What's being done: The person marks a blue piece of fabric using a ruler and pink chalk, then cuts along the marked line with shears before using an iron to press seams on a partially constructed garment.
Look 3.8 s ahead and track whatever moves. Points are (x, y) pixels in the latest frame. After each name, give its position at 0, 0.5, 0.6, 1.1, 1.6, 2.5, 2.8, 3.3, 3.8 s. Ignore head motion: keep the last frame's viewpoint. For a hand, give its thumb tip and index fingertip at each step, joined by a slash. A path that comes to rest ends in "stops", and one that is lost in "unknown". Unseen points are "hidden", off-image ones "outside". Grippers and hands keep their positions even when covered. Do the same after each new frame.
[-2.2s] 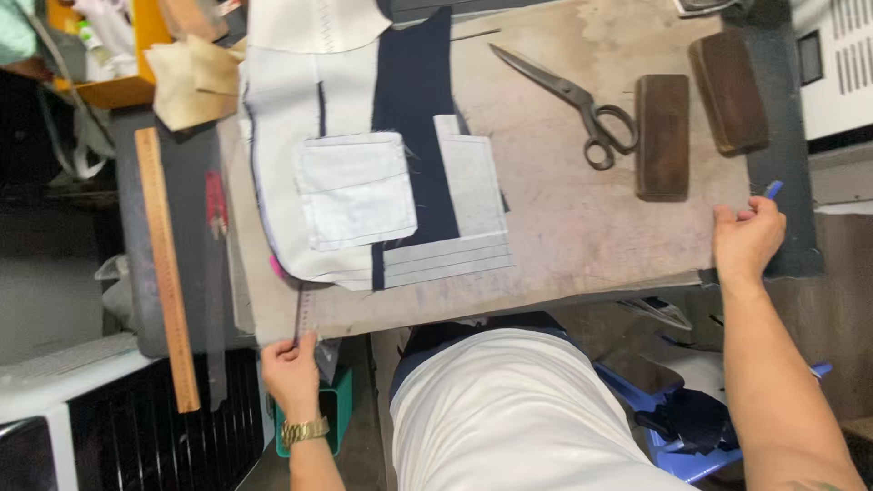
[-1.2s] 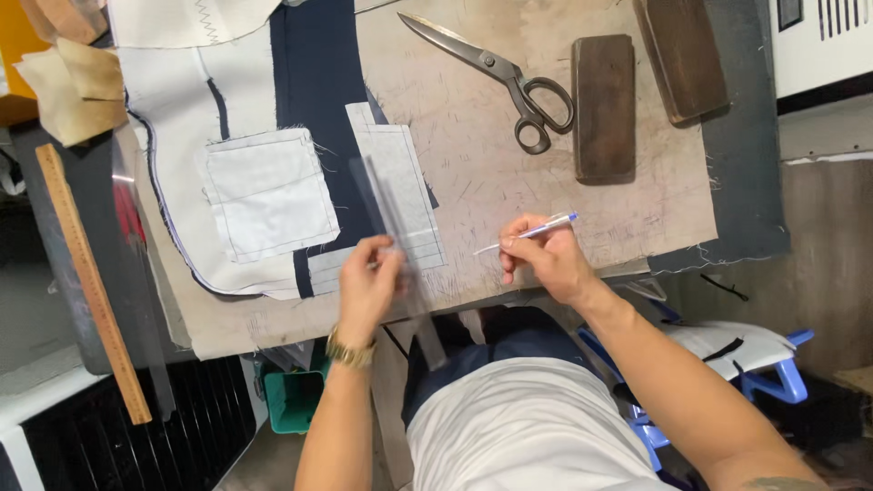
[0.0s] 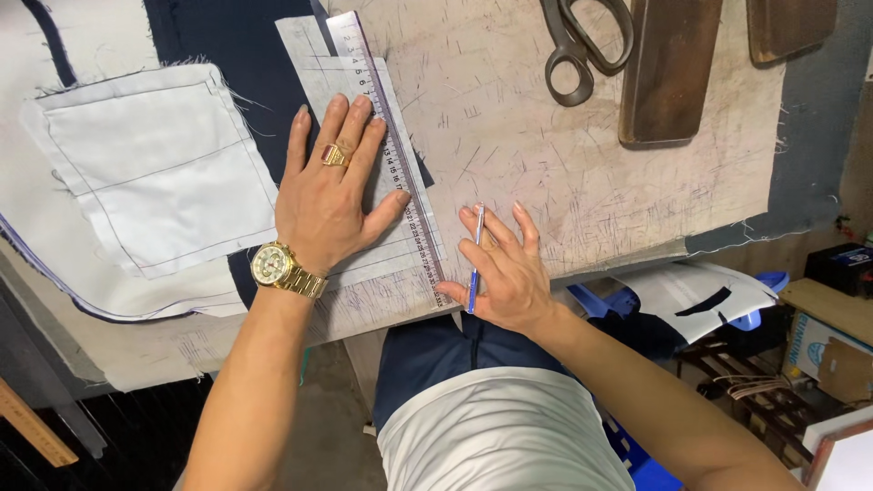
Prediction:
blue and white pen: (476, 259) (476, 259) (475, 259) (475, 259) (475, 259) (475, 261) (474, 261) (472, 262) (432, 79)
left hand: (410, 189)/(385, 120) (409, 189)/(385, 119) (408, 189)/(385, 119) (409, 189)/(385, 120) (408, 188)/(385, 120) (407, 189)/(385, 122) (408, 189)/(384, 122) (427, 245)/(380, 119) (422, 246)/(379, 122)
right hand: (435, 282)/(457, 246) (435, 281)/(458, 246) (435, 282)/(457, 247) (435, 282)/(457, 247) (435, 282)/(457, 248) (435, 284)/(457, 250) (436, 283)/(457, 251) (436, 282)/(461, 253) (406, 87)/(412, 101)

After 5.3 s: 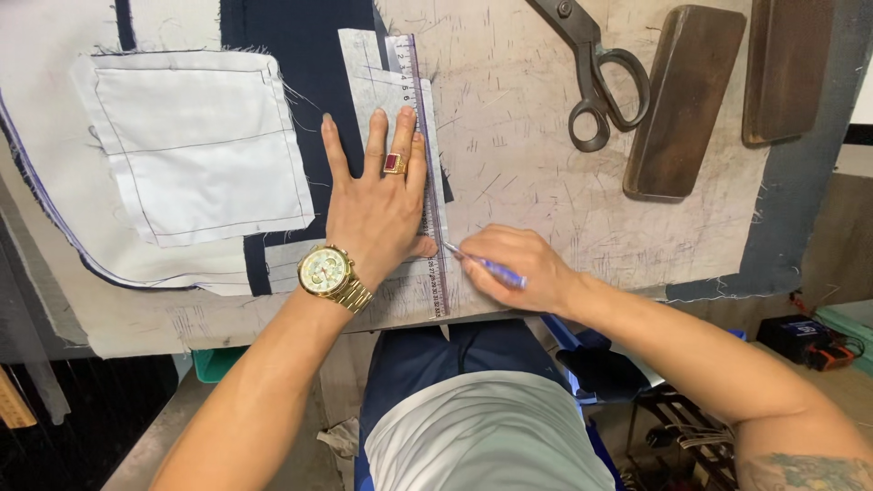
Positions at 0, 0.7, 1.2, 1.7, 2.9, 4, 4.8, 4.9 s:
clear plastic ruler: (424, 177) (424, 177) (429, 183) (356, 314) outside stops
blue and white pen: (486, 266) (477, 217) (475, 354) (739, 199) (719, 197) stops
navy and white partly sewn garment: (243, 136) (243, 136) (243, 136) (243, 136) (215, 45) (414, 78) (433, 76) (438, 76)
left hand: (432, 252)/(419, 131) (435, 254)/(416, 135) (434, 254)/(416, 135) (376, 337)/(356, 310) outside/(72, 144) (285, 185)/(281, 165) (223, 184)/(185, 154) (257, 181)/(193, 132)
right hand: (463, 270)/(460, 263) (456, 224)/(446, 224) (458, 324)/(462, 315) (715, 210)/(718, 221) (255, 263)/(224, 242) (531, 228)/(572, 202) (607, 161)/(602, 171) (561, 171)/(605, 154)

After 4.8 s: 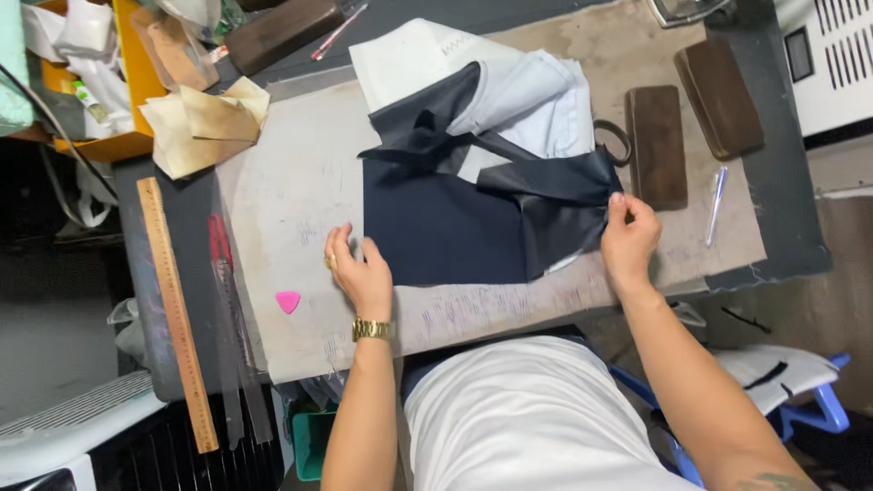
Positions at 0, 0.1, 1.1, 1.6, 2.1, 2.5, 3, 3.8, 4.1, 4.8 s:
clear plastic ruler: (243, 341) (243, 341) (243, 341) (243, 341) (243, 341) (229, 317) (254, 306) (350, 360) (350, 377) (347, 374)
navy and white partly sewn garment: (480, 166) (483, 167) (482, 189) (486, 181) (481, 172) stops
pink tailor's chalk: (288, 301) (288, 301) (288, 301) (288, 301) (321, 318) (375, 283) (422, 238) (403, 271) (384, 273) (371, 274)
left hand: (364, 243)/(346, 226) (382, 239)/(348, 215) (439, 249)/(439, 222) (356, 269)/(356, 247) (319, 318)/(317, 316) (251, 324)/(228, 324) (265, 325)/(249, 305) (361, 348)/(343, 336) (365, 344)/(351, 332) (360, 336)/(347, 325)
right hand: (609, 193)/(609, 201) (579, 206)/(608, 190) (522, 253)/(521, 239) (464, 265)/(466, 247) (346, 330)/(343, 305) (367, 291)/(362, 292) (425, 250)/(408, 244) (414, 281)/(397, 259) (389, 276)/(383, 266) (374, 278)/(373, 271)

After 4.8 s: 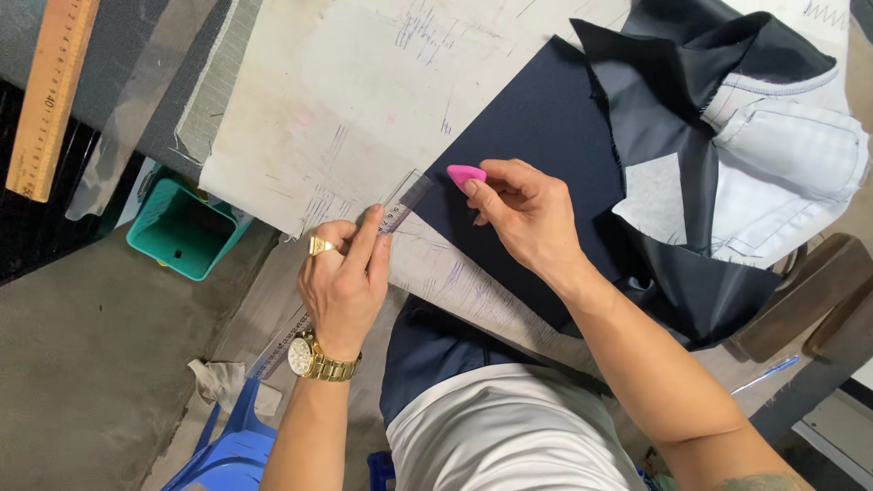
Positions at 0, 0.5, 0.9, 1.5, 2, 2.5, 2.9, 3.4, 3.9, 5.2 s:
clear plastic ruler: (341, 277) (343, 273) (330, 268) (271, 113) stops
pink tailor's chalk: (465, 176) (459, 173) (457, 169) (498, 180) (500, 187) (479, 181) (471, 175) (470, 173) (470, 172) (566, 291)
wooden ruler: (52, 89) (52, 89) (52, 89) outside (303, 228) (316, 331) (315, 326) (319, 322) (317, 322) (459, 375)
left hand: (383, 235)/(381, 209) (384, 234)/(381, 208) (372, 222)/(368, 193) outside (320, 229)/(306, 204) (370, 275)/(360, 236) (364, 281)/(355, 238) (364, 280)/(357, 238) (363, 278)/(358, 237) (453, 339)/(439, 308)
right hand: (467, 186)/(470, 173) (461, 185)/(464, 170) (462, 180)/(466, 165) (503, 192)/(508, 176) (501, 196)/(493, 189) (478, 189)/(478, 183) (471, 183)/(473, 174) (471, 181)/(474, 173) (470, 181)/(473, 173) (572, 304)/(567, 299)

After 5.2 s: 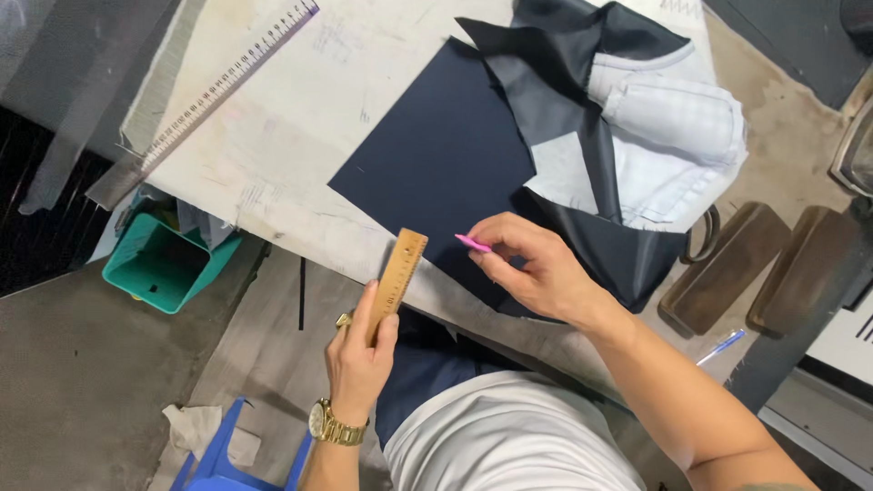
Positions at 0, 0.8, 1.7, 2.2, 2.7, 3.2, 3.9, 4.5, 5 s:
clear plastic ruler: (205, 104) (205, 104) (205, 104) (205, 104) (205, 104) (205, 104) (116, 48) (186, 32) (186, 32)
pink tailor's chalk: (472, 243) (498, 256) (486, 256) (513, 256) (526, 316) (524, 323) stops
wooden ruler: (374, 327) (387, 385) (384, 381) (340, 322) (315, 156) (351, 178) (357, 170) (353, 171) (358, 178)
left hand: (390, 317)/(372, 284) (429, 334)/(428, 304) (429, 334)/(427, 302) (342, 302)/(311, 267) (260, 124)/(190, 97) (441, 243)/(394, 201) (175, 85)/(129, 30) (422, 240)/(378, 195) (434, 244)/(379, 199)
right hand: (477, 253)/(472, 249) (500, 262)/(495, 247) (492, 261)/(492, 251) (521, 268)/(520, 270) (524, 322)/(528, 313) (525, 328)/(525, 318) (523, 329)/(514, 315) (521, 333)/(521, 326) (526, 330)/(525, 323)

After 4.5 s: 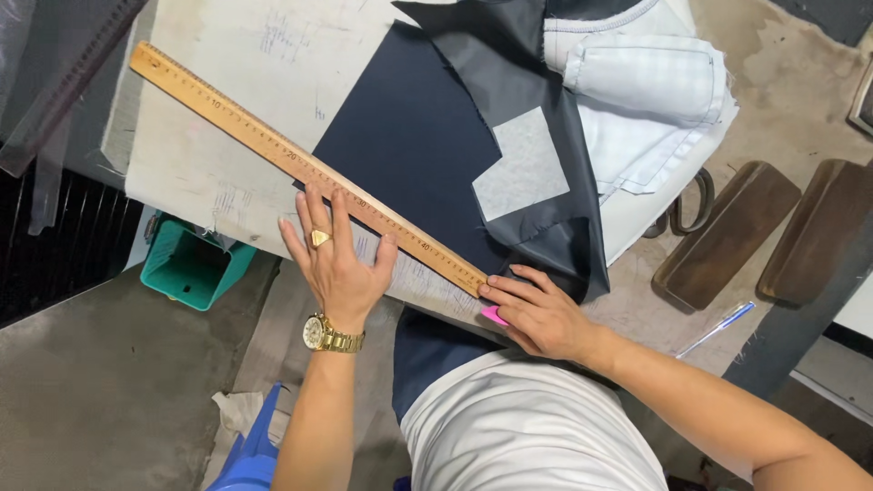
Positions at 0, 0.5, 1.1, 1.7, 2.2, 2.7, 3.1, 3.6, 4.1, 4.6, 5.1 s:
pink tailor's chalk: (494, 315) (497, 311) (501, 310) (501, 307) (506, 309) (518, 315) stops
wooden ruler: (310, 172) (313, 179) (316, 179) (317, 178) (323, 182) stops
left hand: (392, 233)/(339, 193) (403, 237)/(340, 197) (401, 236)/(341, 197) (402, 235)/(342, 197) (409, 241)/(349, 202) stops
right hand: (494, 321)/(496, 313) (499, 318)/(500, 311) (502, 318)/(502, 308) (505, 317)/(504, 309) (511, 315)/(509, 309) (522, 320)/(519, 313) stops

